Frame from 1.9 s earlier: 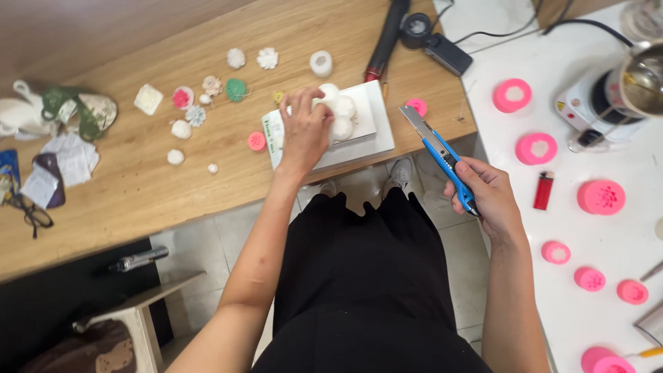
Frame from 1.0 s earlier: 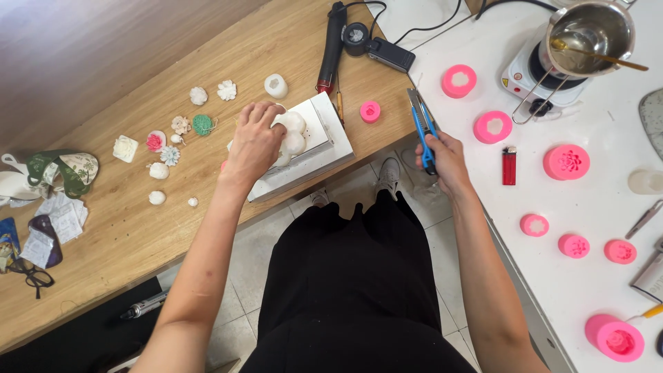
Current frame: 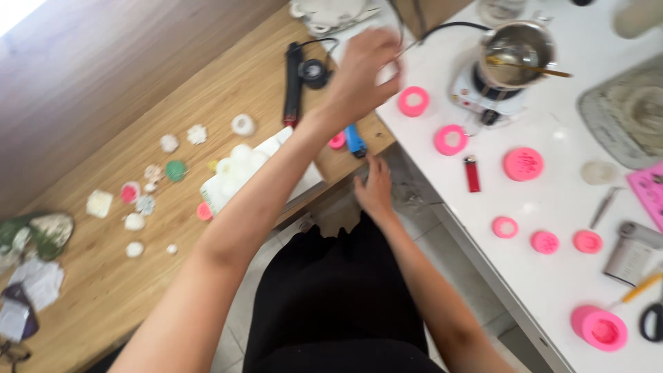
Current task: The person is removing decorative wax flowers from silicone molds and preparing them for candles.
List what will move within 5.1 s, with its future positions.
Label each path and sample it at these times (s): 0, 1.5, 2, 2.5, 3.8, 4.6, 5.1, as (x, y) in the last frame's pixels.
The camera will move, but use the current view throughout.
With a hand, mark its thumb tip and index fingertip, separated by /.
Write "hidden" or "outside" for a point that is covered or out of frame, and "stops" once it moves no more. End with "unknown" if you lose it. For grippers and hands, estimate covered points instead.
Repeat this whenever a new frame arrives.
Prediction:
left hand: (397, 78)/(394, 67) (262, 217)/(232, 196) (226, 203)/(225, 194) (223, 205)/(223, 203) (234, 195)/(237, 190) (213, 203)/(227, 210) (265, 333)/(265, 284)
right hand: (357, 178)/(370, 155) (277, 228)/(254, 225) (313, 253)/(307, 251) (326, 245)/(318, 244) (329, 242)/(322, 243) (336, 239)/(329, 240) (337, 240)/(332, 236)

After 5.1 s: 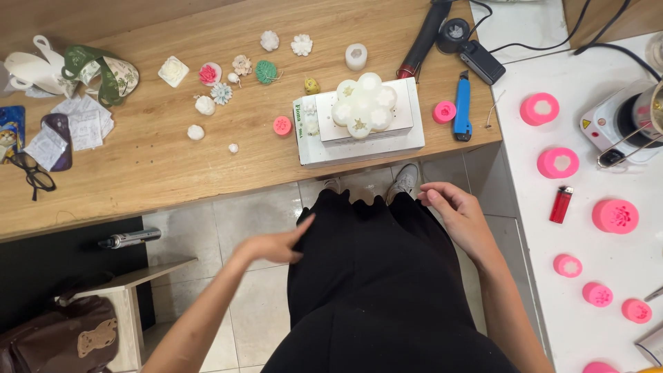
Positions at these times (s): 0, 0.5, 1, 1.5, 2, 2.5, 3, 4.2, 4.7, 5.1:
translucent multi-cavity silicone mold: (364, 105) (364, 105) (364, 107) (369, 115) (367, 119) (364, 111) (375, 126) (369, 110) (362, 109) (359, 109)
white wax flower with rounded petals: hidden hidden hidden hidden hidden hidden (379, 98) (374, 87) (359, 98) (353, 105)
left hand: (300, 258)/(313, 214) (344, 92)/(330, 74) (367, 74)/(364, 80) (366, 73)/(372, 93) (369, 76)/(370, 100) (344, 60)/(361, 75) (371, 77)/(381, 102) (359, 75)/(370, 89) (351, 78)/(358, 106) (341, 79)/(360, 94)
right hand: (431, 192)/(420, 189) (403, 150)/(407, 130) (380, 93)/(384, 76) (386, 93)/(377, 92) (387, 86)/(379, 96) (391, 89)/(382, 98) (395, 85)/(377, 97) (363, 96)/(379, 79) (352, 109)/(364, 85) (350, 119)/(362, 90)

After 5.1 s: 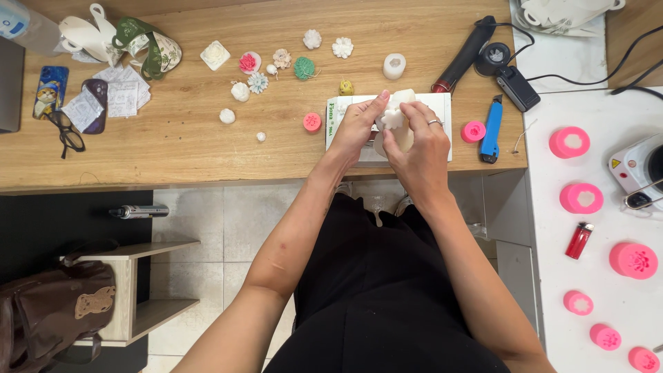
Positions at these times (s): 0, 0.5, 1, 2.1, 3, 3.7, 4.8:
white wax flower with rounded petals: (392, 119) (397, 124) (391, 129) (410, 119) (404, 114) (403, 110) (396, 117)
left hand: (384, 93)/(399, 109) (388, 95)/(399, 123) (384, 104)/(397, 122) (399, 143)/(400, 118) (388, 129)/(391, 111) (385, 129)/(389, 106) (382, 107)/(382, 113)
right hand: (387, 133)/(404, 107) (385, 133)/(406, 119) (380, 138)/(401, 119) (394, 141)/(405, 105) (391, 125)/(407, 91) (395, 120)/(404, 94) (390, 126)/(403, 108)

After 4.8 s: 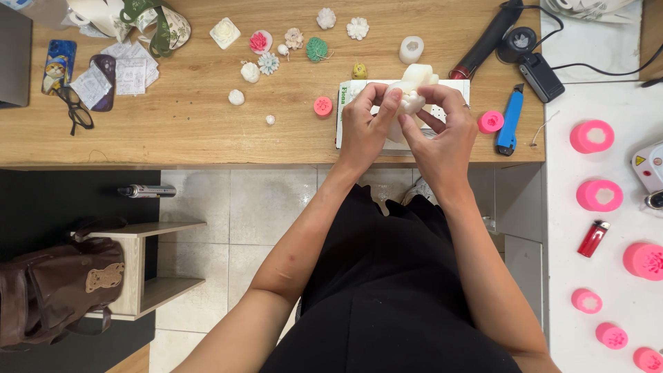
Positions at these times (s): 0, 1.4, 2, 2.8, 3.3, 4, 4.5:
translucent multi-cavity silicone mold: (412, 95) (388, 99) (385, 91) (385, 91) (385, 91) (385, 91) (395, 94)
white wax flower with rounded petals: (411, 102) (448, 107) (448, 132) (446, 126) (448, 127) (452, 123) (467, 103)
left hand: (397, 90)/(396, 97) (363, 90)/(357, 101) (450, 158)/(461, 114) (435, 121)/(448, 106) (436, 124)/(450, 105) (446, 137)/(458, 102) (392, 102)/(392, 85)
right hand: (405, 111)/(420, 92) (455, 118)/(454, 83) (472, 123)/(458, 103) (464, 122)/(451, 100) (456, 130)/(448, 98) (459, 131)/(455, 97) (469, 108)/(469, 91)

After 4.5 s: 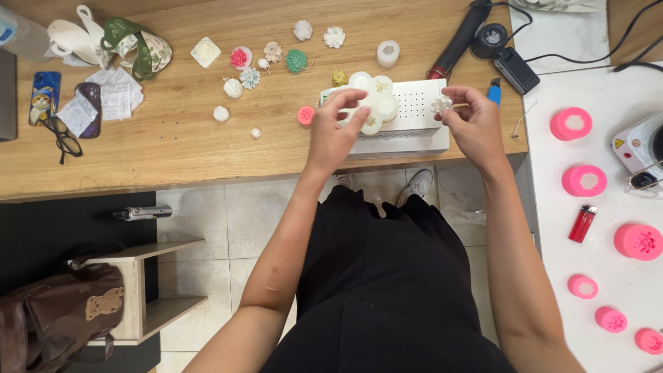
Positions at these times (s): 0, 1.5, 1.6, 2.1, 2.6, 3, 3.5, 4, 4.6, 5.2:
translucent multi-cavity silicone mold: (369, 102) (387, 129) (393, 131) (397, 129) (391, 126) (375, 121) (310, 129) (314, 126) (367, 143) (369, 138)
white wax flower with pointed petals: hidden (381, 104) (383, 104) (388, 101) (393, 105) (428, 89) (388, 84) (363, 100) hidden hidden
left hand: (369, 109)/(367, 93) (368, 91)/(388, 99) (369, 89)/(392, 99) (374, 82)/(393, 89) (374, 79)/(389, 90) (340, 91)/(357, 97) (270, 110)/(291, 108) (273, 109)/(297, 107) (344, 106)/(362, 103) (355, 100)/(370, 108)
right hand: (444, 109)/(443, 92) (400, 95)/(401, 71) (408, 93)/(409, 71) (411, 96)/(419, 78) (382, 122)/(401, 91) (448, 90)/(430, 73) (396, 71)/(391, 75) (359, 83)/(371, 83) (389, 100)/(374, 96) (369, 123)/(381, 103)

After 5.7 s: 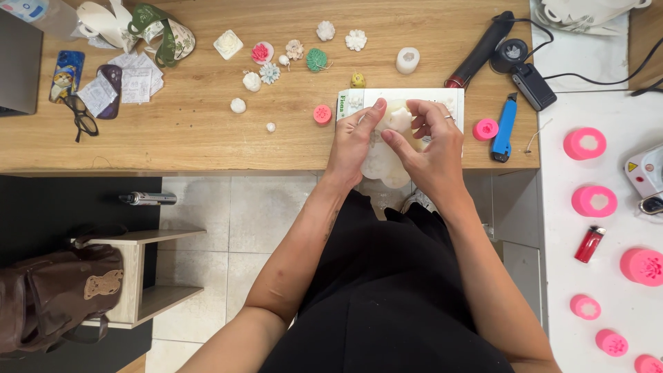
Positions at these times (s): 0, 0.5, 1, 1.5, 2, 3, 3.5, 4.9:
translucent multi-cavity silicone mold: (394, 148) (394, 142) (395, 147) (385, 136) (338, 133) (315, 140) (334, 137) (398, 150)
white rose-like wax flower: (400, 120) (398, 108) (409, 117) (438, 110) (438, 116) (414, 85) (410, 97) hidden
left hand: (378, 102)/(395, 108) (379, 100)/(396, 108) (389, 109)/(399, 115) (361, 102)/(377, 107) (308, 110)/(324, 113) (285, 120)/(302, 121) (301, 116)/(320, 117) (383, 100)/(405, 111)
right hand: (383, 132)/(408, 107) (386, 132)/(416, 99) (392, 126)/(413, 102) (443, 116)/(437, 93) (452, 119)/(432, 96) (411, 88)/(406, 80) (413, 95)/(406, 87) (395, 138)/(421, 110)

